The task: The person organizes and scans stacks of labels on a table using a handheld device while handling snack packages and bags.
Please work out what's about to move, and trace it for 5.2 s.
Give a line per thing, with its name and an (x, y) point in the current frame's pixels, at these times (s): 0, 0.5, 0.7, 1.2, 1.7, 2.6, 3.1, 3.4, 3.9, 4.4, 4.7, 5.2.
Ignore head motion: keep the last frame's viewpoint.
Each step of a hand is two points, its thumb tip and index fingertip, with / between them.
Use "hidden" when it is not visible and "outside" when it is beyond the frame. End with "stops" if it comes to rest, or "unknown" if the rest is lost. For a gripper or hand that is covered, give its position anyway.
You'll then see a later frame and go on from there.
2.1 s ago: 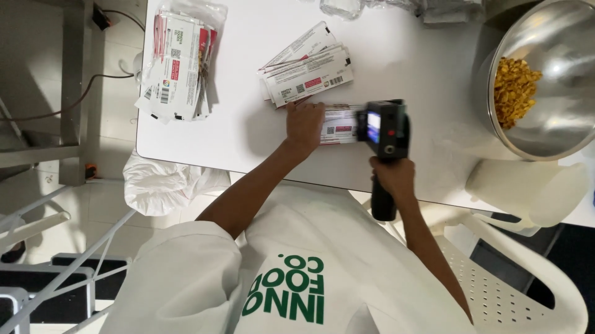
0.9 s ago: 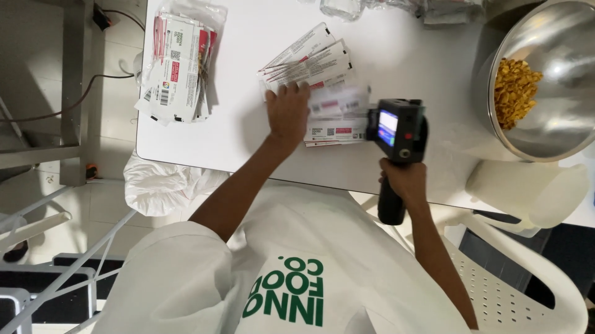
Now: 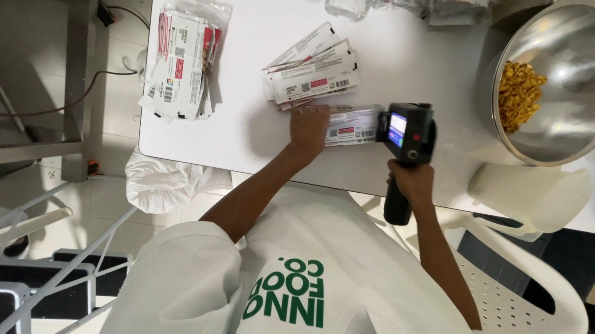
black handheld inkjet printer: (407, 146) (401, 145) (389, 145) (387, 144) (392, 145) (406, 146) (407, 146) (374, 148) (372, 147) (373, 149) (416, 146) (412, 152)
white printed label: hidden (341, 120) (322, 81) hidden hidden hidden hidden hidden hidden hidden hidden hidden
white printed label: hidden hidden hidden hidden hidden (338, 116) (313, 85) hidden hidden hidden hidden hidden
white printed label: hidden hidden hidden hidden hidden hidden (338, 122) (317, 90) hidden hidden hidden hidden
white printed label: hidden hidden hidden hidden hidden hidden hidden hidden hidden hidden (341, 127) (338, 108)
left hand: (319, 128)/(321, 114) (319, 132)/(324, 122) (313, 112)/(314, 98) (313, 117)/(311, 95) (307, 111)/(305, 92) (314, 119)/(316, 116) (316, 126)/(318, 125) (321, 133)/(322, 120) (317, 130)/(319, 120) (320, 130)/(321, 120) (316, 132)/(320, 123) (312, 126)/(313, 121)
right hand: (387, 165)/(390, 171) (383, 164)/(386, 171) (372, 167)/(375, 172) (370, 166)/(375, 170) (374, 166)/(378, 171) (387, 166)/(391, 170) (388, 166)/(391, 169) (363, 170)/(371, 172) (362, 169)/(369, 172) (364, 171)/(372, 172) (397, 167)/(400, 170) (393, 173)/(396, 177)

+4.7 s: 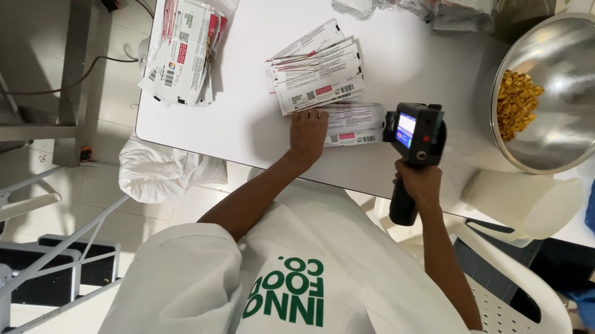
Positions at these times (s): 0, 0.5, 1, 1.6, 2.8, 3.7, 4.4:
black handheld inkjet printer: (416, 147) (411, 152) (400, 148) (369, 145) (401, 147) (370, 146) (397, 144)
white printed label: (342, 124) (340, 105) (316, 96) hidden hidden hidden hidden
left hand: (316, 128)/(321, 119) (313, 121)/(315, 116) (316, 132)/(320, 121) (321, 128)/(322, 117) (324, 137)/(326, 129) stops
right hand: (395, 166)/(398, 170) (391, 172)/(394, 176) (384, 168)/(390, 171) (360, 167)/(366, 169) (384, 166)/(386, 172) (361, 166)/(369, 169) (385, 163)/(389, 167)

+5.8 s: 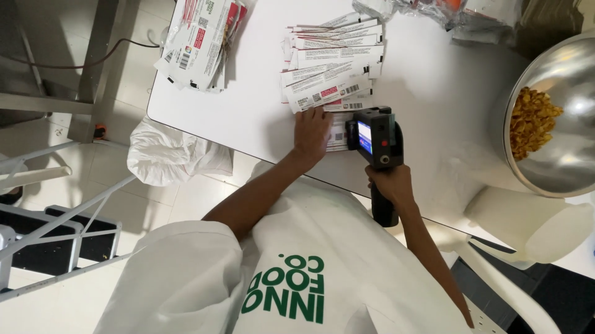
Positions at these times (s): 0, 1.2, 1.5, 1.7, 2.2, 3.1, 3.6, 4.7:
black handheld inkjet printer: (377, 150) (388, 154) (405, 153) (378, 152) (377, 154) (406, 153) (408, 152) (418, 150)
white printed label: hidden (345, 131) (342, 91) (323, 73) stops
white printed label: hidden hidden hidden hidden hidden (342, 106) (327, 89) hidden
left hand: (324, 134)/(327, 122) (326, 140)/(329, 128) (310, 114)/(309, 103) (324, 132)/(325, 123) (325, 131)/(328, 120) (313, 110)/(313, 106) (312, 116)/(315, 105) (325, 125)/(323, 108)
right hand: (369, 171)/(373, 173) (377, 173)/(382, 176) (386, 173)/(390, 177) (368, 172)/(375, 175) (367, 174)/(374, 176) (389, 172)/(393, 176) (389, 173)/(394, 177) (398, 170)/(403, 172)

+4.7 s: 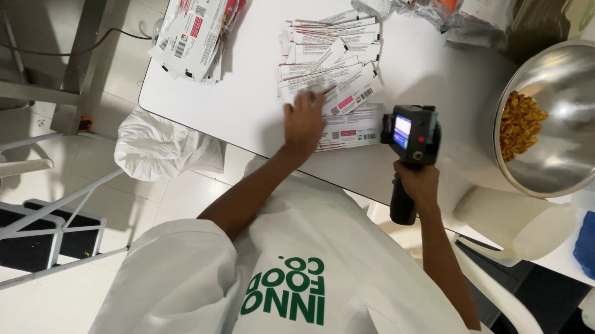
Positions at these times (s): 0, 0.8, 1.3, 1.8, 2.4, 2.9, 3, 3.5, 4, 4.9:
black handheld inkjet printer: (413, 148) (381, 149) (417, 165) (417, 177) (406, 186) (365, 157) (362, 156) (359, 156) (364, 156) (381, 162)
stack of white labels: (348, 129) (348, 129) (348, 129) (350, 132) (348, 131) (332, 131) stops
white printed label: hidden (321, 84) (315, 53) (311, 43) stops
left hand: (322, 121)/(320, 103) (324, 128)/(325, 123) (318, 100)/(321, 71) (340, 165)/(353, 115) (324, 131)/(327, 123) (318, 131)/(323, 119) (317, 129)/(323, 117) (316, 132)/(320, 120) (317, 123)/(319, 108) (307, 106)/(311, 91)
right hand: (393, 166)/(397, 169) (372, 169)/(377, 171) (395, 184)/(397, 186) (394, 193)/(396, 195) (381, 201)/(381, 203) (348, 174)/(350, 179) (348, 172)/(349, 178) (344, 173)/(350, 177) (348, 174)/(350, 178) (360, 177)/(362, 184)

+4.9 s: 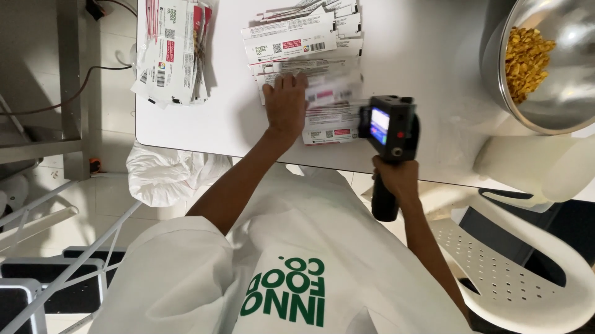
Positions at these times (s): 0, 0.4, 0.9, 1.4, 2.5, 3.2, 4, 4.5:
black handheld inkjet printer: (390, 141) (400, 142) (369, 147) (381, 146) (375, 144) (372, 144) (407, 145) (397, 145)
white printed label: hidden hidden hidden hidden hidden hidden (340, 116) (317, 83)
left hand: (302, 103)/(302, 87) (316, 126)/(318, 110) (318, 128)/(319, 113) (313, 109)/(311, 96) (316, 121)/(313, 103) (316, 130)/(317, 119) (314, 125)/(316, 118) (316, 125)/(318, 119)
right hand: (373, 161)/(376, 168) (382, 161)/(386, 166) (358, 169)/(364, 172) (366, 168)/(370, 171) (364, 166)/(367, 168) (363, 164)/(370, 167) (388, 164)/(393, 166) (382, 164)/(390, 166)

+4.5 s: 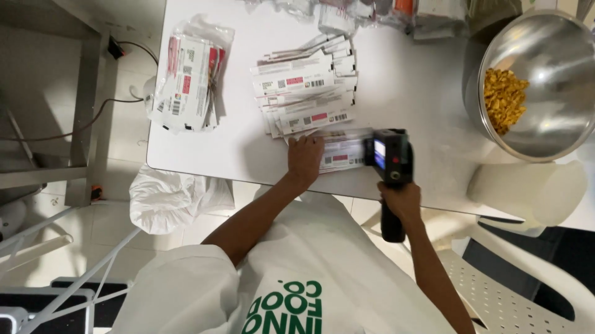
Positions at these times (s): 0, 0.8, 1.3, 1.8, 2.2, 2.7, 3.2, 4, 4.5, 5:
black handheld inkjet printer: (391, 169) (403, 177) (385, 173) (370, 173) (378, 173) (401, 174) (404, 172) (369, 177) (373, 176) (377, 174)
white printed label: hidden (335, 134) (308, 111) hidden hidden hidden hidden hidden hidden hidden
white printed label: hidden hidden hidden hidden hidden (332, 130) (305, 114) hidden hidden hidden
white printed label: hidden hidden hidden hidden hidden hidden (338, 148) (310, 122) (310, 122) hidden
left hand: (315, 150)/(317, 145) (309, 137)/(307, 134) (321, 156)/(321, 153) (318, 158)/(317, 149) (314, 156)/(312, 136) (302, 144)/(301, 134) (318, 149)/(319, 145) (318, 160)/(318, 151) (322, 166)/(322, 153) (319, 160)/(315, 145)
right hand: (379, 187)/(386, 189) (379, 194)/(385, 198) (371, 190)/(378, 192) (363, 192)/(371, 193) (369, 194)/(373, 195) (385, 194)/(388, 196) (387, 191)/(391, 194) (362, 198)/(368, 197) (365, 197)/(369, 199) (368, 196)/(371, 197)

